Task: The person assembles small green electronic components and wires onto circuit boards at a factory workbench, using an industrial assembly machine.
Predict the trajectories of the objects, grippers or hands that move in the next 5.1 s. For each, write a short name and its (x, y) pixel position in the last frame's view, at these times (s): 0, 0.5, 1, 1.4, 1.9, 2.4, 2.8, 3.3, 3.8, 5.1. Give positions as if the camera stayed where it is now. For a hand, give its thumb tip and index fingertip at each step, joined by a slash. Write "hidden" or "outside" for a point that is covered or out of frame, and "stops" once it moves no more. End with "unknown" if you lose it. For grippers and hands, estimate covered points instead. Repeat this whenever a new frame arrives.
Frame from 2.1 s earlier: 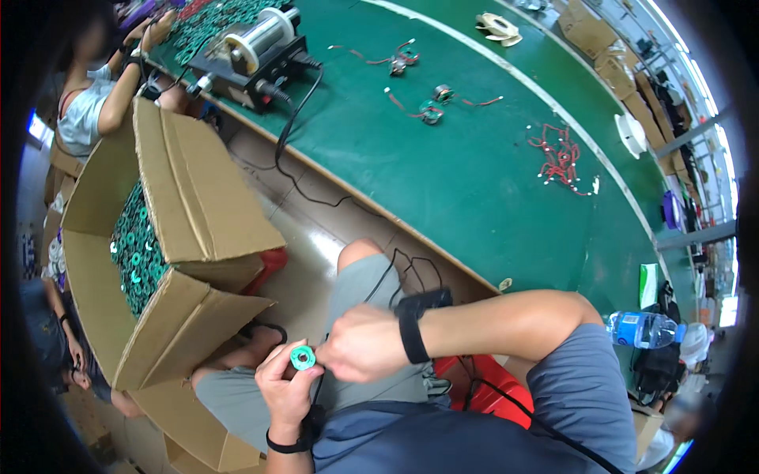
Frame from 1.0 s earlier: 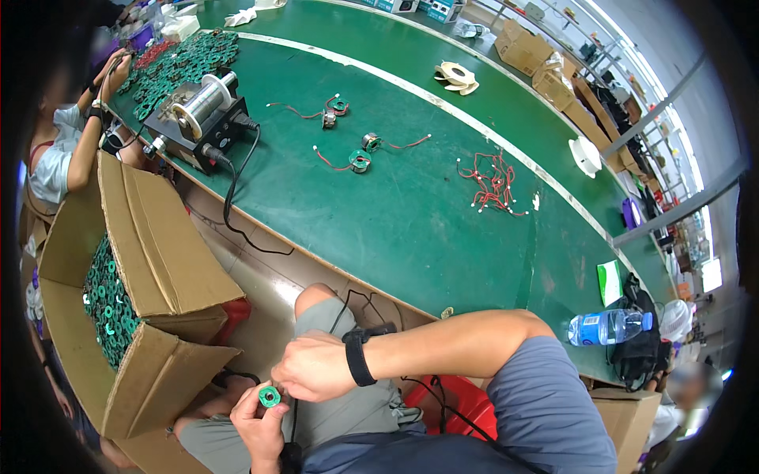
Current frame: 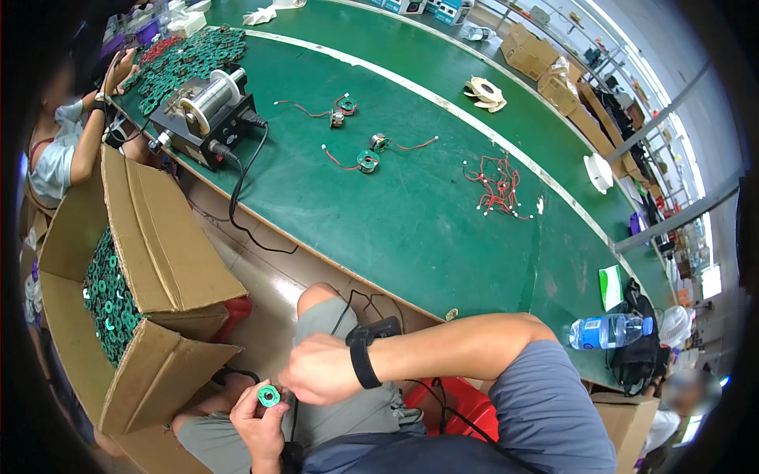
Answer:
right hand: (300, 397)/(304, 393) (304, 396)/(307, 389) (310, 398)/(311, 392) (308, 395)/(312, 389) (306, 394)/(310, 391) (306, 389)/(309, 384) (300, 380)/(306, 378) (301, 380)/(304, 379) (305, 392)/(305, 388) (302, 388)/(304, 386)

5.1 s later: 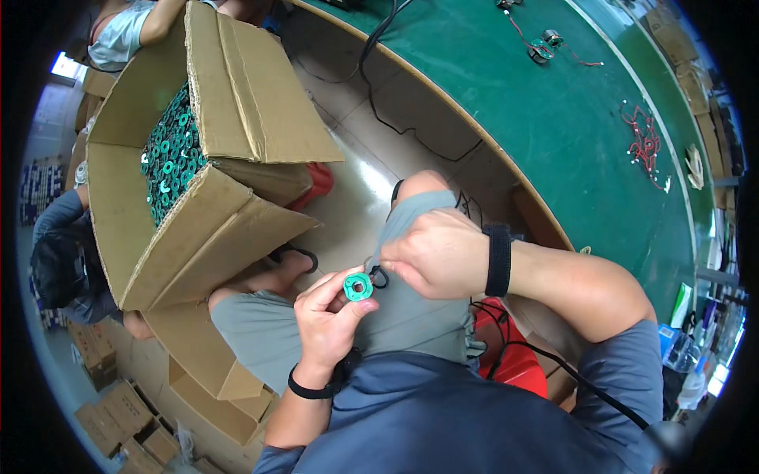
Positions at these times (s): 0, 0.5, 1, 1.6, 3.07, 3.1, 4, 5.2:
green ring circuit board with motor coil: (358, 287) (342, 286) (351, 288) (348, 292) (301, 277) (304, 277) (315, 274) (350, 292)
left hand: (375, 300)/(362, 269) (365, 299)/(350, 268) (364, 299)/(351, 270) (355, 304)/(356, 281) (305, 276)/(311, 260) (309, 278)/(314, 263) (326, 281)/(327, 262) (367, 306)/(357, 278)
right hand: (395, 286)/(397, 285) (387, 281)/(395, 280) (389, 280)/(401, 281) (375, 289)/(394, 290) (365, 258)/(369, 262) (363, 263)/(366, 266) (360, 282)/(365, 276) (396, 285)/(398, 278)

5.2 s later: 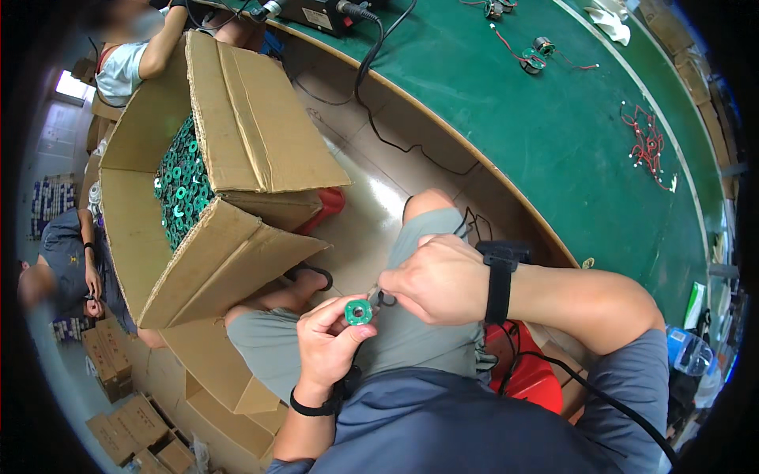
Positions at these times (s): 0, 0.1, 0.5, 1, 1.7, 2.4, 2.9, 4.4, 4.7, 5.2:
green ring circuit board with motor coil: (358, 312) (353, 308) (359, 312) (361, 312) (355, 312) (262, 296) (116, 189) hidden hidden hidden
left hand: (375, 325)/(365, 298) (373, 323)/(362, 297) (376, 323)/(366, 296) (379, 325)/(368, 298) (373, 322)/(361, 296) (262, 312)/(252, 265) (117, 192)/(123, 178) (223, 162)/(217, 152) (170, 157)/(162, 160) (156, 183)/(149, 189)
right hand: (402, 305)/(403, 298) (403, 313)/(403, 306) (403, 309)/(405, 304) (401, 315)/(404, 307) (397, 317)/(393, 314) (420, 314)/(422, 310) (429, 318)/(432, 316) (439, 301)/(429, 306) (436, 300)/(428, 303) (442, 287)/(425, 284)

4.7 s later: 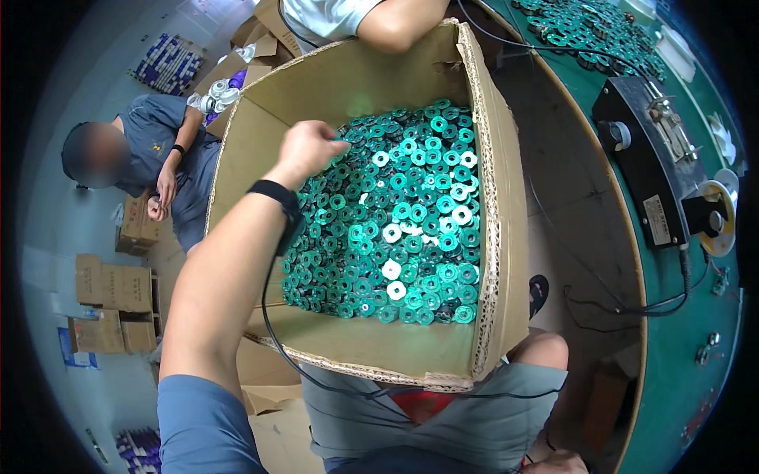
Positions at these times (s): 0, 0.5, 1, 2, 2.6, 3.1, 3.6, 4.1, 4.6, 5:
green circuit board motor with red wire: (702, 355) (702, 355) (702, 355) (702, 355) (702, 355) (702, 355) (702, 355) (702, 355) (701, 362) (612, 435)
left hand: (345, 147)/(330, 141) (303, 150)/(290, 149) (308, 144)/(296, 141) (299, 343)/(303, 313) (331, 264)/(331, 240) (344, 279)/(342, 253) (332, 285)/(330, 259) (334, 276)/(331, 253) (324, 274)/(323, 250) (377, 448)/(416, 415)
right hand: outside (539, 467)/(531, 460) (543, 450)/(536, 448) outside/(571, 467) unknown

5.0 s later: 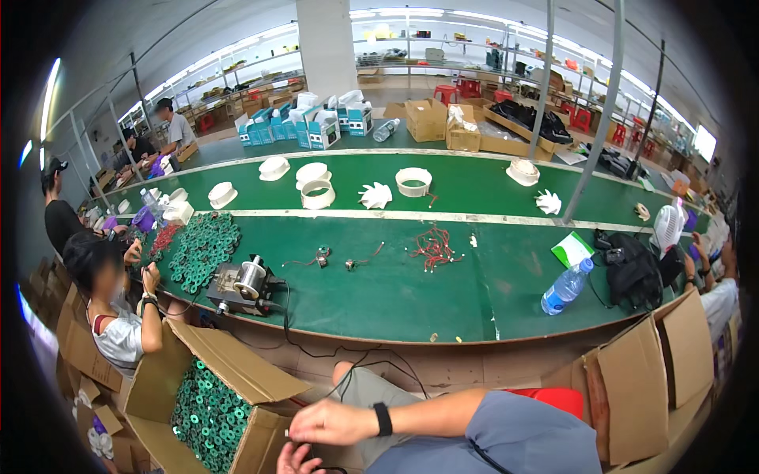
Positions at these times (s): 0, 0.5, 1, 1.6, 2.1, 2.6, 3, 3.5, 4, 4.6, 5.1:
green circuit board motor with red wire: (333, 357) (318, 459) (298, 461) (305, 464) (308, 468) outside outside outside outside stops
left hand: (282, 462)/(288, 445) (302, 468)/(301, 456) (298, 467)/(291, 454) (315, 473)/(302, 460) (323, 473)/(307, 461) outside/(311, 467) outside/(303, 470) outside/(297, 473) outside/(304, 471) stops
right hand: (302, 435)/(299, 434) (317, 469)/(314, 460) (319, 455)/(318, 451) (320, 470)/(324, 468) (322, 456)/(326, 459) (324, 461)/(327, 462) (317, 473)/(323, 473) stops

